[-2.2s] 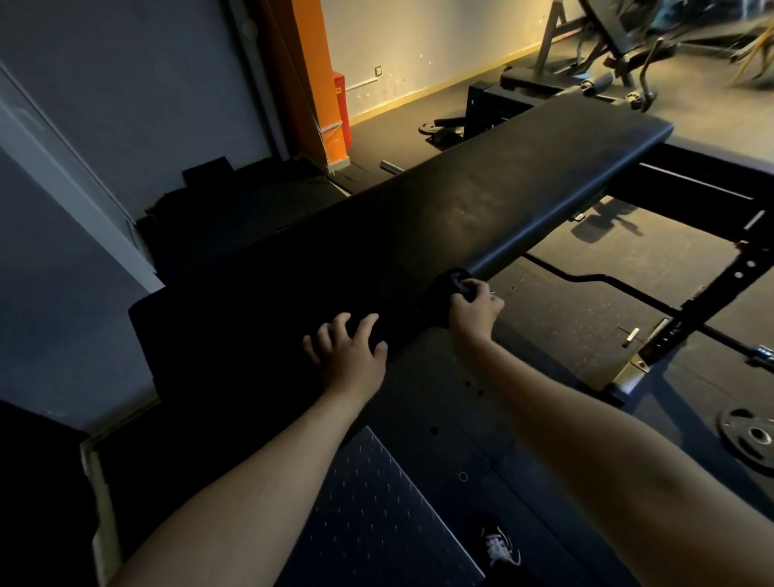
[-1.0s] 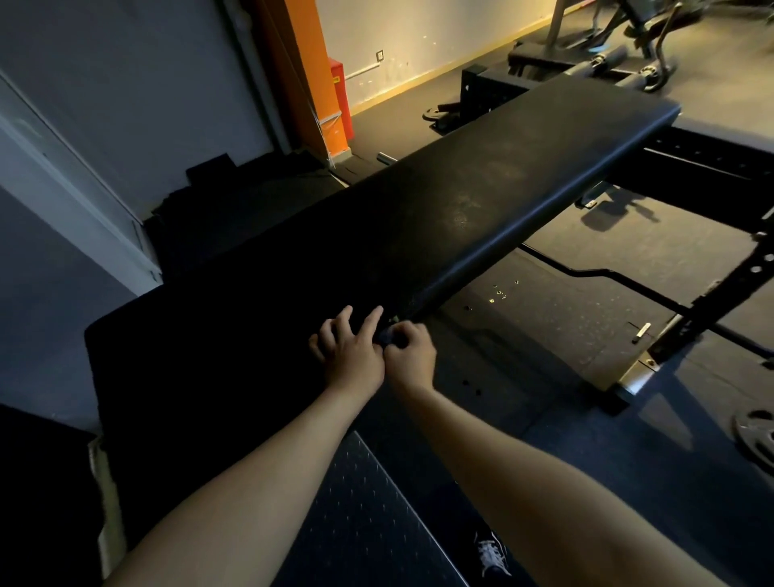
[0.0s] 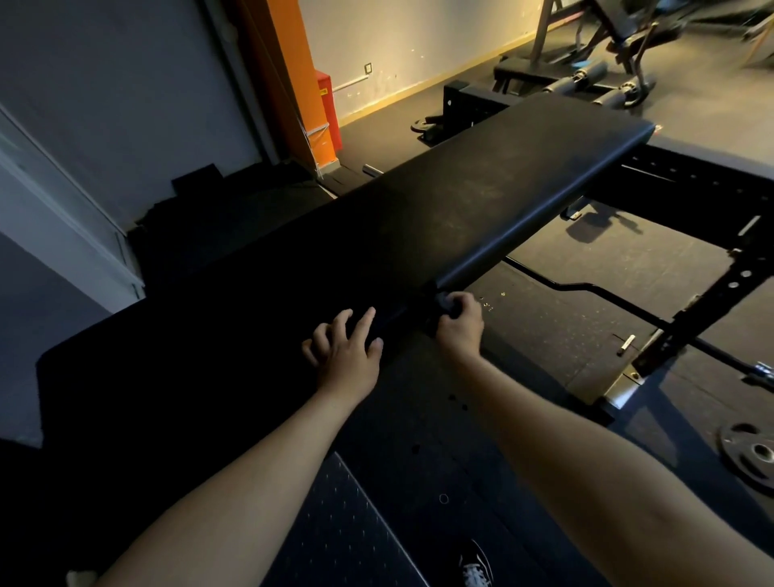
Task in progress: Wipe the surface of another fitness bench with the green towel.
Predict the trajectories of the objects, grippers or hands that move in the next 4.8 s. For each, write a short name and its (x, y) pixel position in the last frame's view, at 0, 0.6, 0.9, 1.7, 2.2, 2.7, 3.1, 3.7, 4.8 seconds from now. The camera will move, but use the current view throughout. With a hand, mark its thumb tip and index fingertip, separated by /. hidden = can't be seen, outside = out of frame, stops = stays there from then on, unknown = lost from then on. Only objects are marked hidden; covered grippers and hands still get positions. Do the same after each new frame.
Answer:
green and dark grey towel: (444, 305) (418, 314) (467, 271) (446, 323) (458, 351) (497, 256) (478, 256) (470, 243) (491, 225)
left hand: (376, 339)/(367, 307) (403, 323)/(395, 289) (408, 318)/(396, 289) (432, 337)/(431, 296) (460, 346)/(461, 323) (479, 252)/(473, 246) (463, 273)/(465, 243) (456, 275)/(452, 234) (465, 269)/(460, 235)
right hand: (446, 317)/(444, 298) (425, 328)/(417, 314) (476, 270)/(473, 262) (453, 319)/(448, 309) (467, 345)/(452, 319) (494, 263)/(496, 238) (482, 259)/(480, 249) (477, 240)/(472, 226) (501, 230)/(492, 207)

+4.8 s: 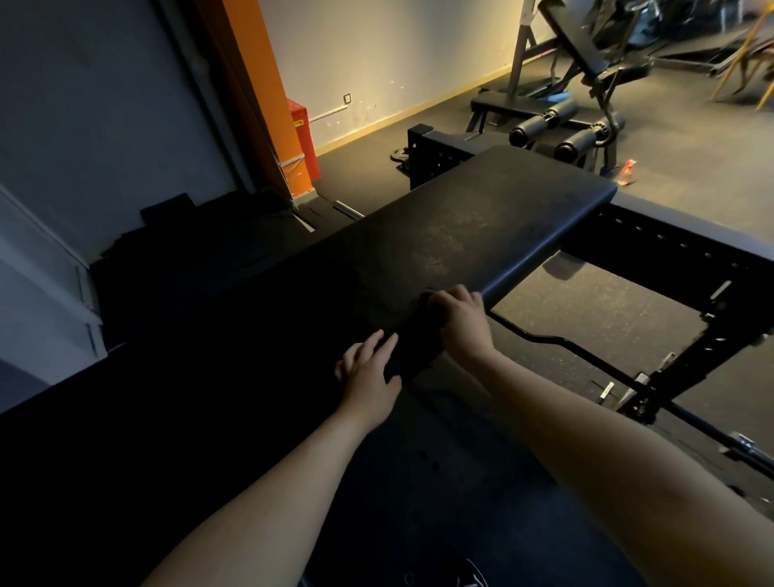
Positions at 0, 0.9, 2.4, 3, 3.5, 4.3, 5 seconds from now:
green and dark grey towel: (429, 315) (441, 334) (432, 348) (445, 308) (493, 265) (498, 263) (513, 275)
left hand: (396, 371)/(392, 328) (414, 361)/(414, 323) (413, 357)/(415, 321) (434, 341)/(427, 302) (455, 329)/(441, 295) (468, 319)/(455, 280) (474, 309)/(459, 277)
right hand: (440, 321)/(431, 294) (436, 351)/(437, 342) (430, 356)/(431, 354) (449, 311)/(442, 301) (502, 263)/(493, 248) (506, 268)/(498, 252) (509, 283)/(509, 269)

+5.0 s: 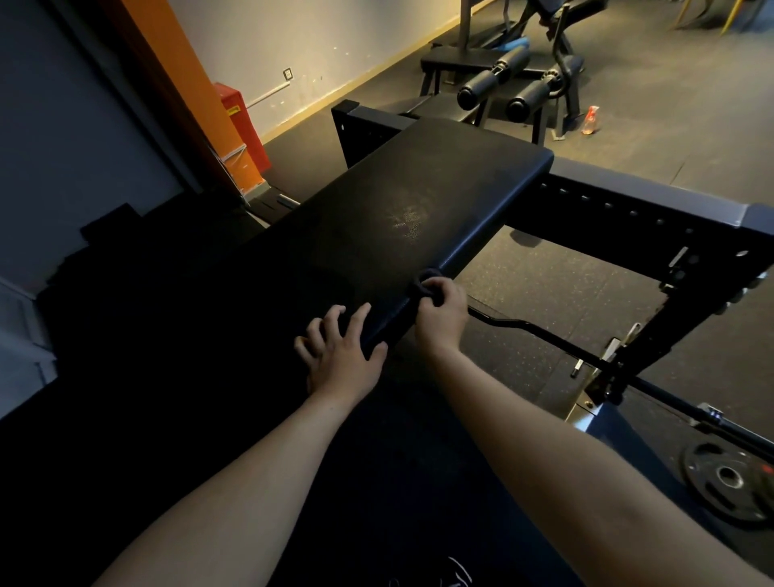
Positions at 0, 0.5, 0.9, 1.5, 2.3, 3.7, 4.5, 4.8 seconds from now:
green and dark grey towel: (426, 288) (453, 280) (410, 324) (400, 333) (424, 334) (464, 230) (462, 221) (441, 248)
left hand: (381, 338)/(361, 300) (383, 341)/(364, 303) (383, 342)/(364, 304) (372, 339)/(365, 303) (411, 338)/(421, 306) (437, 284)/(413, 241) (440, 280)/(412, 240) (425, 284)/(415, 238)
right hand: (423, 298)/(420, 283) (446, 285)/(449, 266) (411, 333)/(406, 327) (394, 345)/(393, 338) (449, 321)/(456, 309) (465, 235)/(465, 209) (467, 231)/(467, 208) (427, 266)/(431, 253)

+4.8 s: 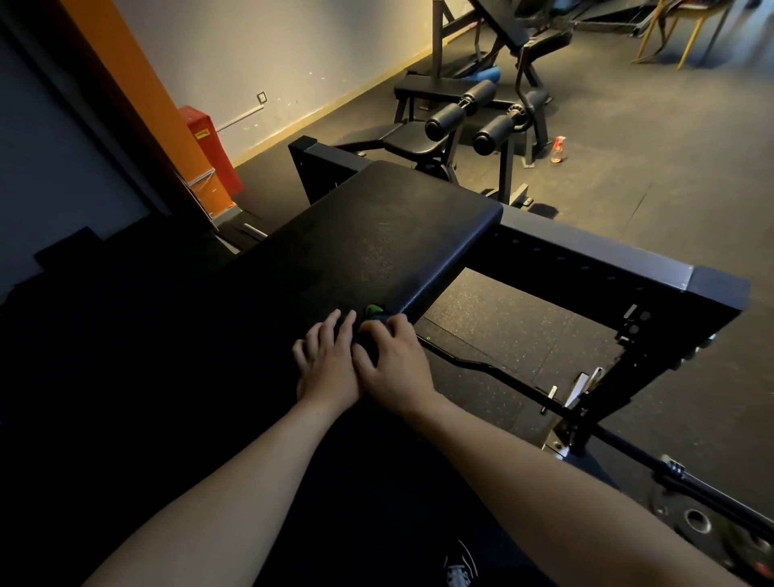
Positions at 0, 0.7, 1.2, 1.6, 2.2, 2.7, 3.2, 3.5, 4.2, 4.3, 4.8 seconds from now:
green and dark grey towel: (371, 322) (384, 342) (373, 315) (400, 297) (400, 314) (427, 285) (435, 281) (421, 313) (402, 279) (394, 285) (436, 247)
left hand: (359, 357)/(348, 306) (371, 355)/(349, 308) (371, 356)/(350, 309) (384, 339)/(362, 304) (383, 339)/(363, 306) (382, 339)/(362, 304) (382, 340)/(363, 305) (384, 339)/(366, 305) (400, 327)/(394, 288) (396, 329)/(390, 287) (410, 315)/(402, 280)
right hand: (354, 345)/(362, 327) (378, 353)/(382, 328) (380, 308)/(385, 306) (413, 291)/(418, 285) (409, 317)/(414, 311) (432, 291)/(436, 286) (437, 293)/(443, 288) (412, 325)/(415, 316) (416, 290)/(415, 280) (407, 299)/(405, 294) (453, 261)/(449, 246)

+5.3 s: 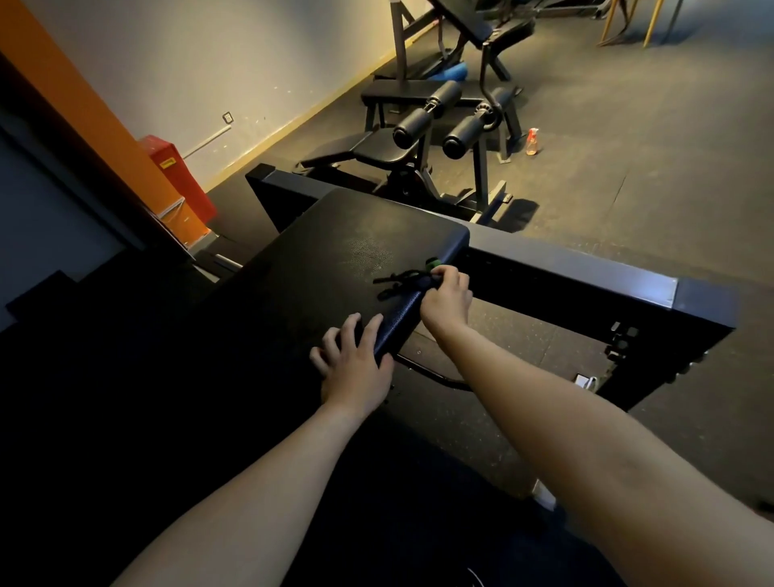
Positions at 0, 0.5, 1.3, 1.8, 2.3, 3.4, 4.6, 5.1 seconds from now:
green and dark grey towel: (417, 280) (398, 306) (419, 264) (426, 256) (440, 245) (449, 287) (669, 469) outside
left hand: (388, 351)/(377, 313) (394, 342)/(381, 307) (395, 341)/(384, 304) (407, 322)/(396, 285) (425, 300)/(405, 263) (432, 290)/(415, 261) (682, 455)/(681, 455) outside
right hand: (437, 292)/(433, 273) (408, 319)/(411, 307) (428, 269)/(428, 259) (441, 262)/(438, 254) (454, 251)/(452, 243) (448, 283)/(448, 274) (710, 461)/(728, 440) outside

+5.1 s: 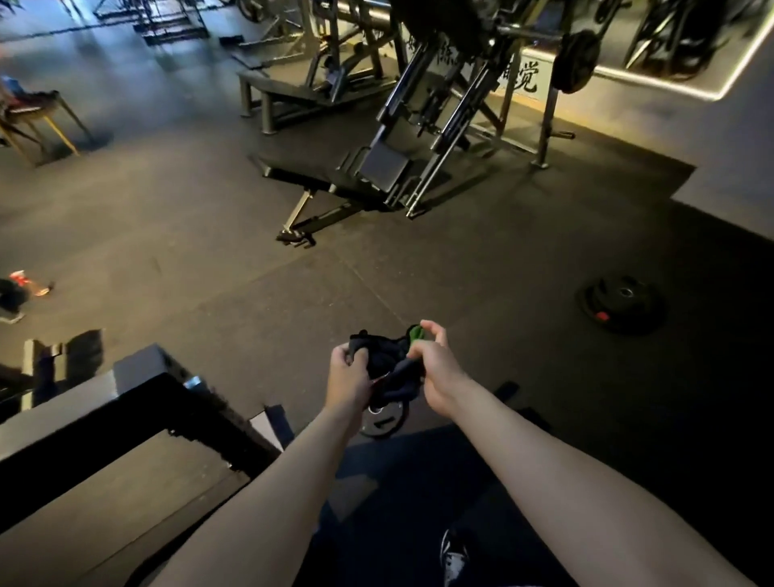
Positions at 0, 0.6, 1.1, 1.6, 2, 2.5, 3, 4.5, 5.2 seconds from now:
green and dark grey towel: (391, 363) (432, 235) (376, 151) (313, 120) (275, 117) (167, 116) (93, 118) outside outside
left hand: (362, 350)/(364, 347) (400, 221)/(395, 221) (353, 152)/(348, 139) (294, 119)/(287, 119) (257, 118)/(245, 114) (149, 108)/(141, 110) (75, 103)/(67, 107) outside outside
right hand: (414, 358)/(418, 325) (450, 226)/(443, 217) (398, 143)/(385, 142) (319, 90)/(315, 97) (270, 98)/(270, 104) (149, 103)/(156, 108) (69, 103)/(69, 109) outside outside

